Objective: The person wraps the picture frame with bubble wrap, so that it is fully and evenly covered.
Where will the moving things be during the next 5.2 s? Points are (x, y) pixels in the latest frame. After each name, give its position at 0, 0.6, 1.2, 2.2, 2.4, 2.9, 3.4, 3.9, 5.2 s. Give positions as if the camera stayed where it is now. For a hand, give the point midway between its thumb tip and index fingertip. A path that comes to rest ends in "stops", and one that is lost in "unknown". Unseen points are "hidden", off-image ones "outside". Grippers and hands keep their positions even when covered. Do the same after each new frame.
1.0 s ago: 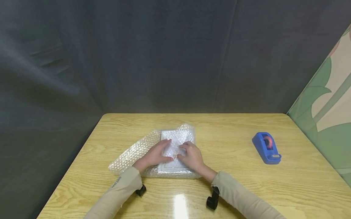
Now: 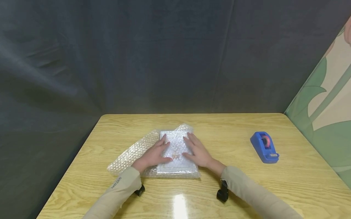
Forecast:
clear bubble wrap sheet: (159, 154) (159, 154) (159, 154) (158, 155) (158, 155) (159, 155) (159, 154) (162, 154) (176, 153)
left hand: (175, 150) (175, 150) (175, 150) (122, 155) (121, 159) (121, 166) (121, 162) (128, 150) (181, 156)

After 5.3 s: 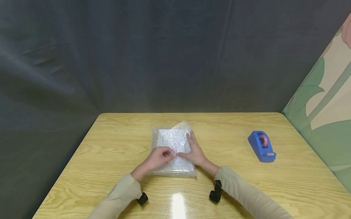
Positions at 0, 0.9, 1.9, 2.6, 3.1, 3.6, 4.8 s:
left hand: (179, 156) (179, 163) (156, 145) (166, 143) (169, 145) (169, 147) (173, 145)

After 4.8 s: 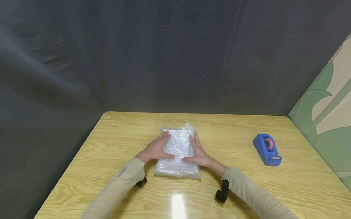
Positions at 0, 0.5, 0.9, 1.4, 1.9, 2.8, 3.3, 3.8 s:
right hand: (190, 147) (191, 147) (191, 146) (205, 145) (235, 144) (279, 150) (280, 157) (279, 158)

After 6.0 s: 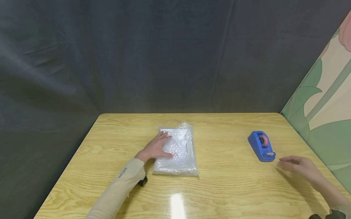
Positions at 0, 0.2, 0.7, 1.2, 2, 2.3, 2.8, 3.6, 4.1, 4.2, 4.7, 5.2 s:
piece of clear tape: (276, 157) (274, 157) (272, 157) (271, 157) (272, 157) (272, 159) (270, 157) (217, 143) (194, 139) (190, 138) (177, 140) (178, 140)
right hand: (285, 163) (282, 160) (277, 160) (276, 160) (277, 159) (277, 161) (275, 159) (222, 144) (200, 140) (196, 139) (182, 141) (182, 140)

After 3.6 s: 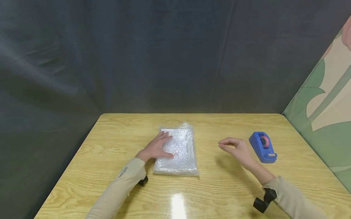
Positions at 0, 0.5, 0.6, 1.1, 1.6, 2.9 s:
piece of clear tape: (218, 144) (194, 139) (191, 139) (178, 141) (178, 140) hidden
right hand: (223, 145) (200, 141) (197, 140) (183, 141) (183, 140) unknown

